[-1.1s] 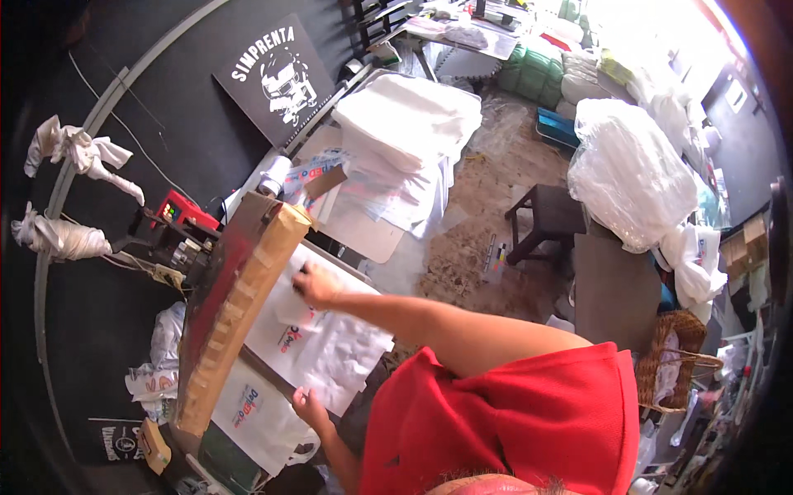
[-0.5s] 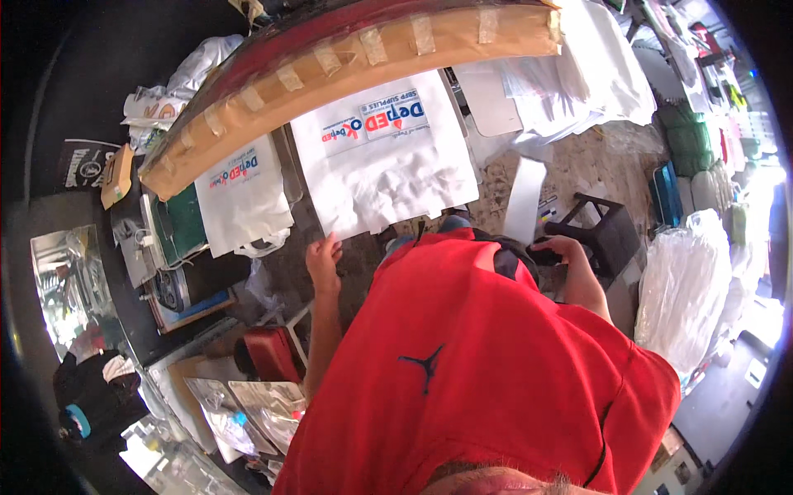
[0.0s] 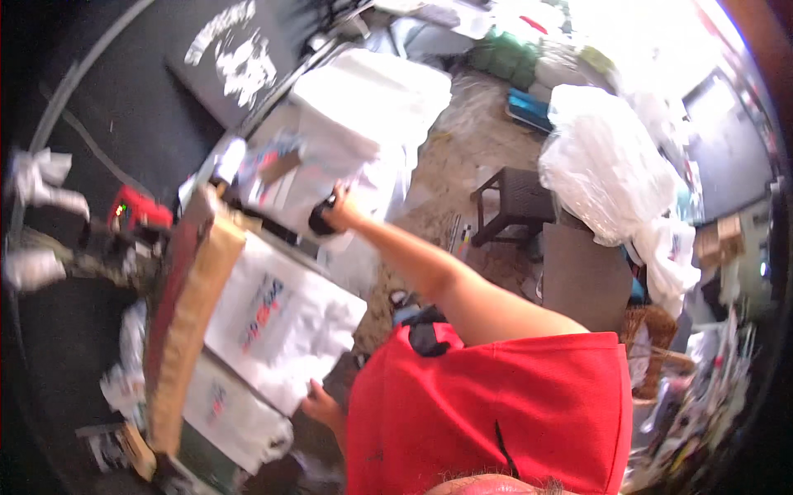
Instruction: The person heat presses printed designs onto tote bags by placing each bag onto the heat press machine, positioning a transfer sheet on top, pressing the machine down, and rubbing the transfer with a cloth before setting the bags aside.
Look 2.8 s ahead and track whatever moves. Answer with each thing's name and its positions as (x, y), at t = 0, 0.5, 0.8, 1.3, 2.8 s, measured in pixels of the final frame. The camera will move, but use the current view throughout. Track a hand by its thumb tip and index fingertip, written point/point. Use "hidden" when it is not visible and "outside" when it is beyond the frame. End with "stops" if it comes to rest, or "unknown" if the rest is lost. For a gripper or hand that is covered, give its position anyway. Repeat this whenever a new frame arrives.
white tote bag with printed logo: (280, 322) (260, 348) (224, 409) (224, 418) (239, 416)
black cloth: (323, 218) (339, 210) stops
left hand: (309, 377)/(309, 381) (281, 390)/(268, 386) (254, 434)/(263, 433) (258, 441)/(267, 443) (349, 385)/(354, 390)
right hand: (326, 217)/(341, 189) (335, 335)/(346, 339) (297, 372)/(300, 371) (301, 429)/(303, 425) (379, 143)/(380, 127)

